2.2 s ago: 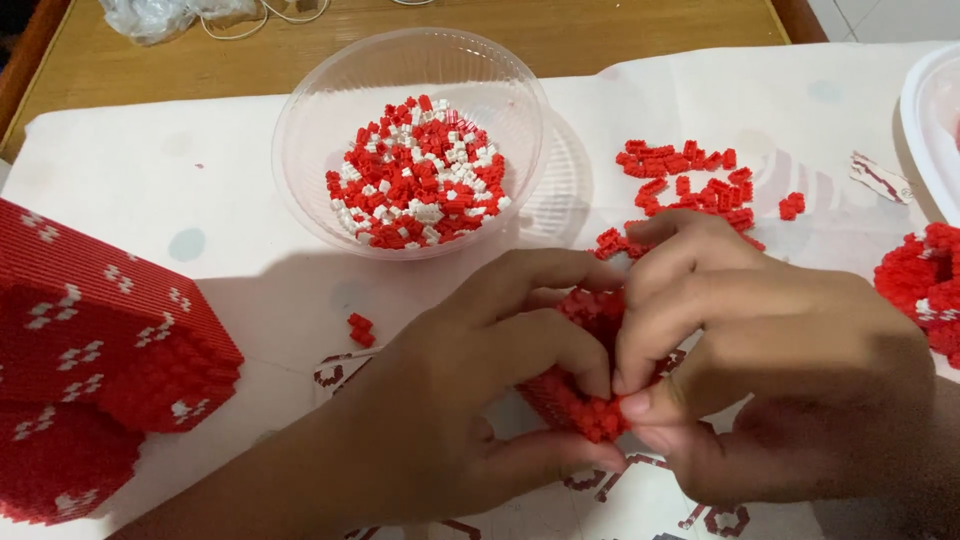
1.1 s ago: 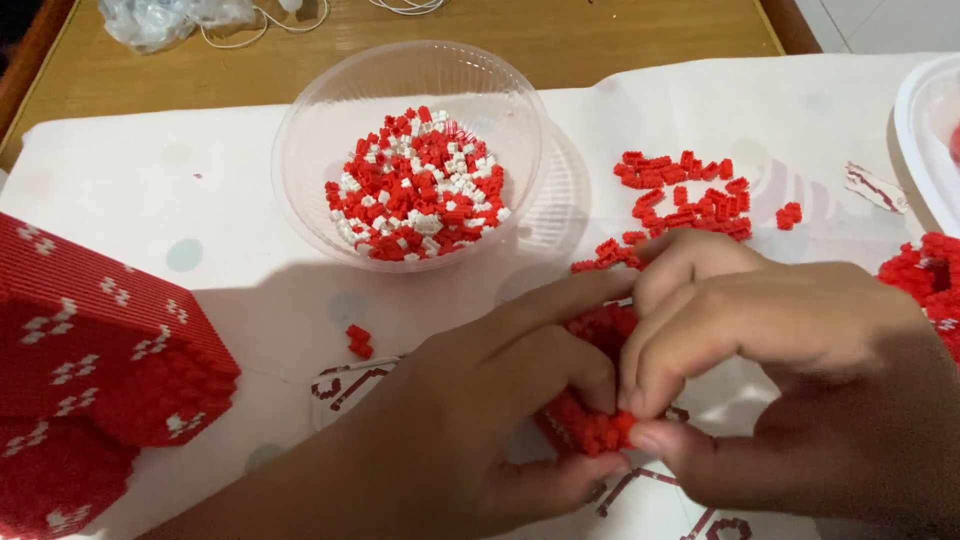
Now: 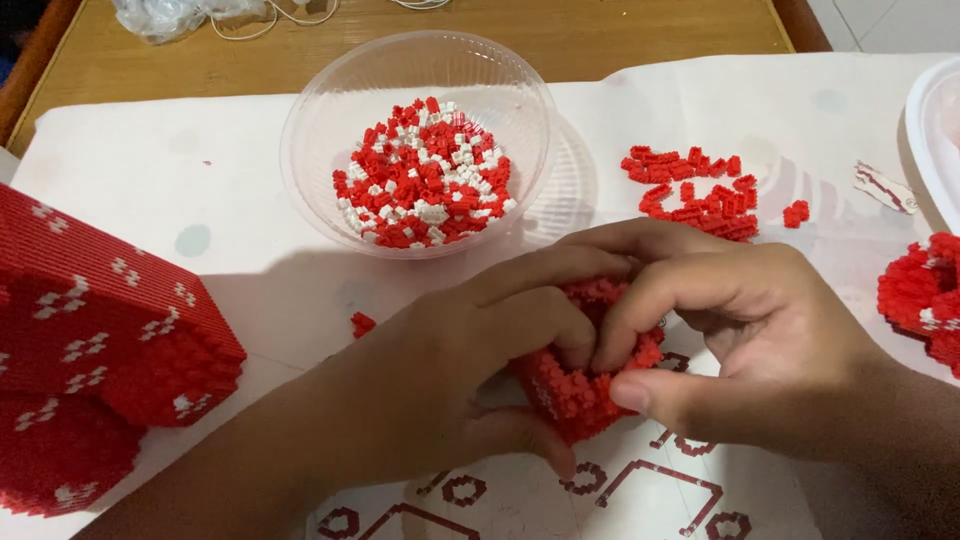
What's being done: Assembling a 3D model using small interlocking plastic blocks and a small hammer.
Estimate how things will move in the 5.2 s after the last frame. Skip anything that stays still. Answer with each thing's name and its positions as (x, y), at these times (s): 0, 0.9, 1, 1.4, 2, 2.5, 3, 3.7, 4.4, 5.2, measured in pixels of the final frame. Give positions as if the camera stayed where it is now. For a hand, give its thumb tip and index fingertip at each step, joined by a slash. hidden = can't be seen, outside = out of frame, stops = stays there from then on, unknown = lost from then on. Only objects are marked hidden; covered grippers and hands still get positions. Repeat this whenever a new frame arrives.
hollow red block tube with white motif: (585, 361) (603, 365) (609, 369) (612, 356) (628, 355) (627, 345) (631, 349) (626, 347) stops
single small red block: (603, 384) (617, 392) (625, 402) (634, 388) (645, 395) (650, 383) stops
left hand: (588, 465)/(569, 379) (574, 409)/(601, 380) (585, 416)/(612, 390) (594, 407)/(615, 383) (628, 447)/(604, 401) (625, 429)/(625, 363) (645, 441)/(615, 361) (646, 430)/(610, 360) (635, 430)/(607, 356) (636, 415)/(607, 370)
right hand: (615, 387)/(609, 374) (622, 407)/(620, 385) (629, 412)/(627, 394) (636, 395)/(636, 382) (640, 413)/(632, 394) (650, 389)/(639, 379) (642, 398)/(646, 381) (650, 385)/(663, 389) (646, 391)/(654, 385) (645, 390)/(653, 384)

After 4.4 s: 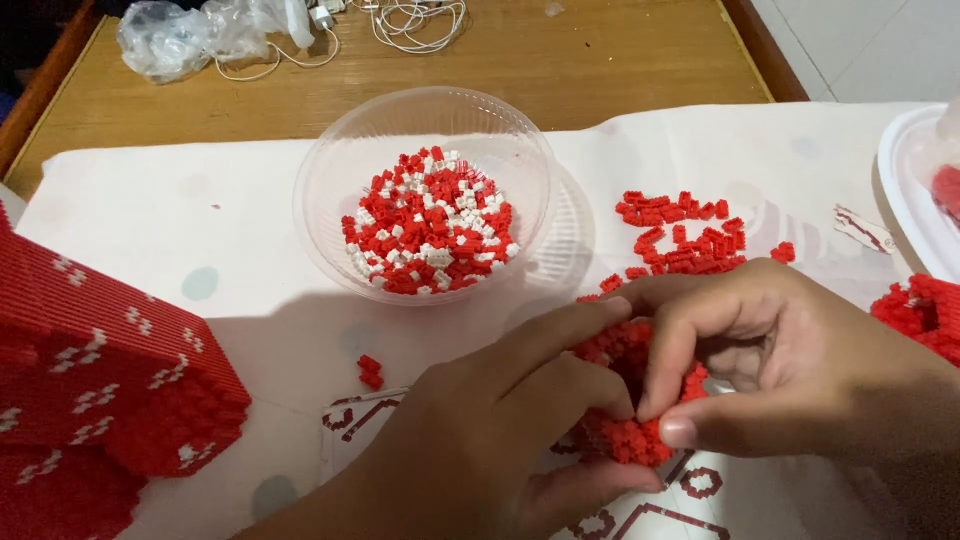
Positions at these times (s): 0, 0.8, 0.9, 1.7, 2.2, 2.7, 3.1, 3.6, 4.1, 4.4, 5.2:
left hand: (647, 478)/(616, 403) (645, 462)/(617, 418) (645, 459)/(608, 424) (647, 462)/(590, 437) (648, 464)/(614, 432) (647, 461)/(603, 434) (646, 466)/(607, 432) (656, 473)/(614, 439) (650, 468)/(617, 436) (652, 471)/(611, 436) (647, 468)/(621, 435)
right hand: (654, 437)/(661, 430) (654, 436)/(660, 430) (652, 438)/(657, 432) (656, 446)/(660, 435) (657, 446)/(672, 433) (659, 437)/(663, 429) (658, 438)/(676, 429) (655, 450)/(686, 435) (665, 446)/(671, 436) (662, 442)/(680, 435) (654, 446)/(682, 435)

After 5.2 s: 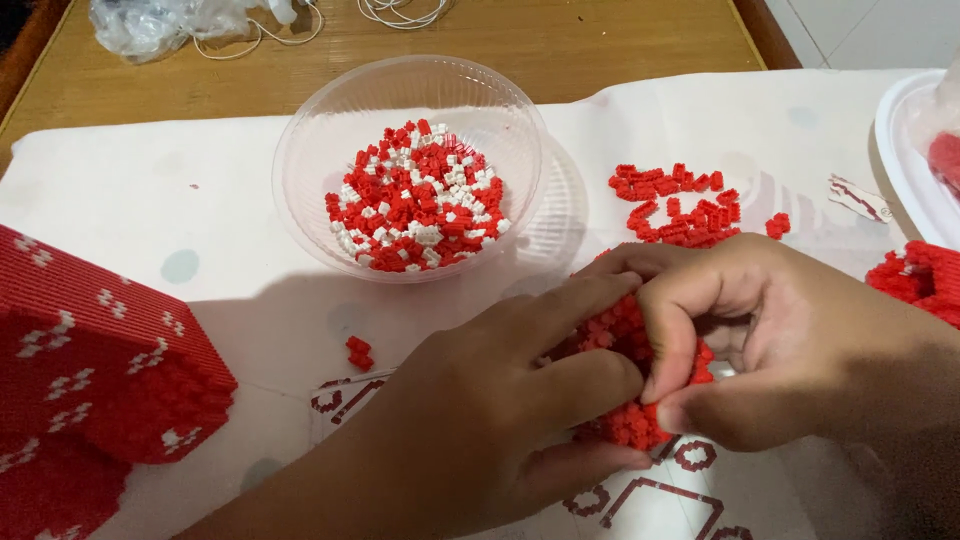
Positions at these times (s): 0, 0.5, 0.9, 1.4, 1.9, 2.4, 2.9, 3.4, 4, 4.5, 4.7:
hollow red block tube with white motif: (634, 366) (634, 371) (627, 382) (587, 351) (646, 375) (640, 401) (593, 375) (605, 430) (659, 531) outside outside
single small red block: (651, 409) (651, 411) (643, 410) (691, 325) (723, 363) (689, 414) (791, 298) (730, 447) (757, 531) (770, 539) outside
left hand: (644, 441)/(616, 408) (655, 450)/(610, 419) (644, 518)/(617, 285) (606, 425)/(570, 284) (667, 453)/(635, 315) (683, 455)/(645, 306) (608, 470)/(569, 321) outside/(623, 342) outside/(668, 456) outside/(733, 487) outside/(665, 485)
right hand: (650, 420)/(678, 408) (657, 417)/(675, 414) (649, 422)/(661, 410) (711, 327)/(682, 306) (753, 365)/(702, 347) (714, 405)/(679, 403) (790, 304)/(764, 286) (761, 469)/(743, 441) outside/(773, 529) outside outside

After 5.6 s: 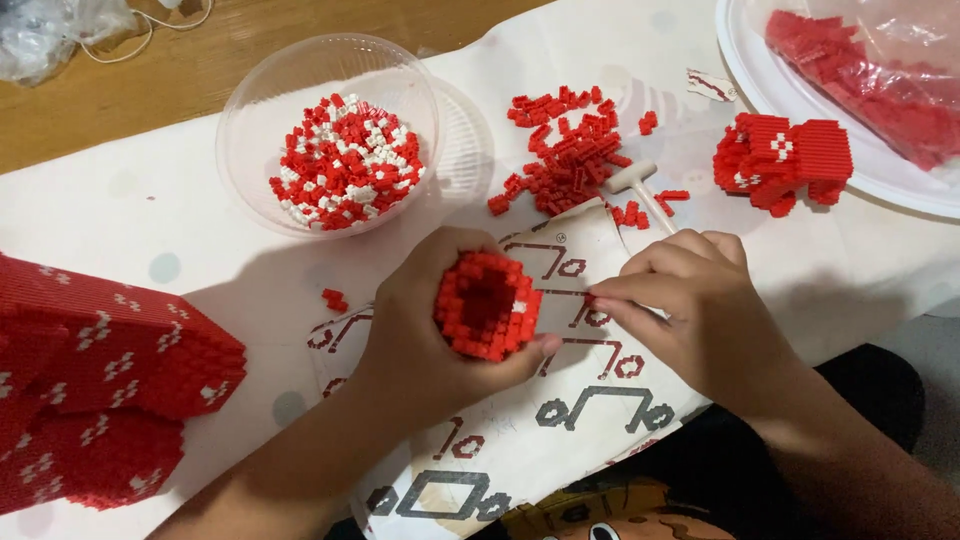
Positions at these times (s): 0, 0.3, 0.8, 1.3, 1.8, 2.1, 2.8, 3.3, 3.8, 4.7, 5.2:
hollow red block tube with white motif: (487, 306) (489, 306) (511, 321) (508, 317) (496, 298) (528, 308) (530, 366) (530, 361) (529, 357) (517, 353) (515, 353)
left hand: (553, 348)/(499, 263) (557, 354)/(503, 261) (571, 391)/(524, 275) (566, 384)/(524, 265) (549, 375)/(508, 263) (554, 371)/(525, 258) (556, 399)/(553, 309) (552, 395)/(554, 304) (555, 391)/(551, 299) (555, 382)/(552, 297) (545, 385)/(550, 290)
right hand: (599, 307)/(598, 298) (610, 324)/(596, 291) (586, 325)/(583, 318) (579, 329)/(590, 321) (582, 332)/(590, 321) (601, 327)/(603, 304) (558, 371)/(540, 358) (558, 373)/(542, 354) (548, 361)/(539, 334) (546, 356)/(537, 338) (548, 392)/(535, 359)

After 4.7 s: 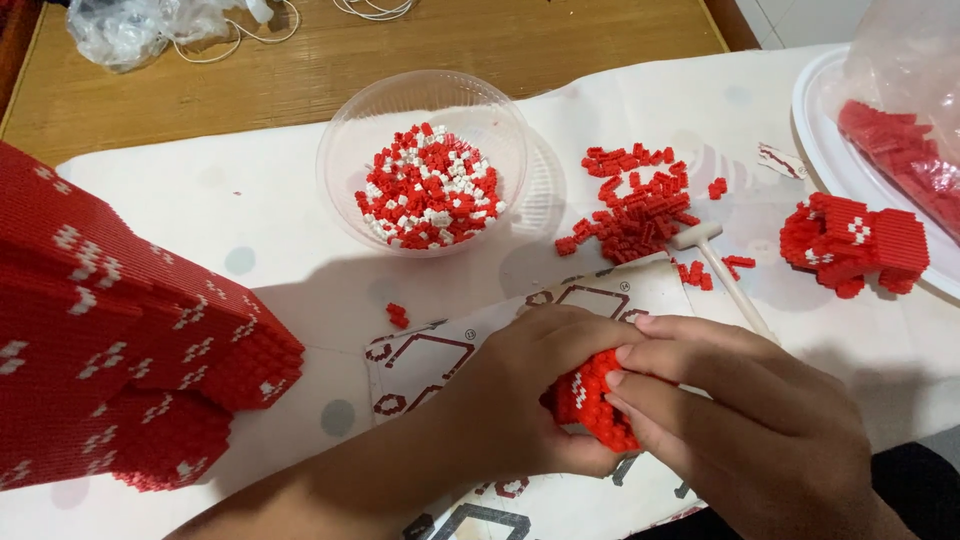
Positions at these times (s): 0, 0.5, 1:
left hand: (625, 434)/(638, 348) (612, 435)/(636, 341) (640, 466)/(649, 342)
right hand: (633, 407)/(624, 387) (643, 445)/(622, 409) (627, 398)/(629, 391)

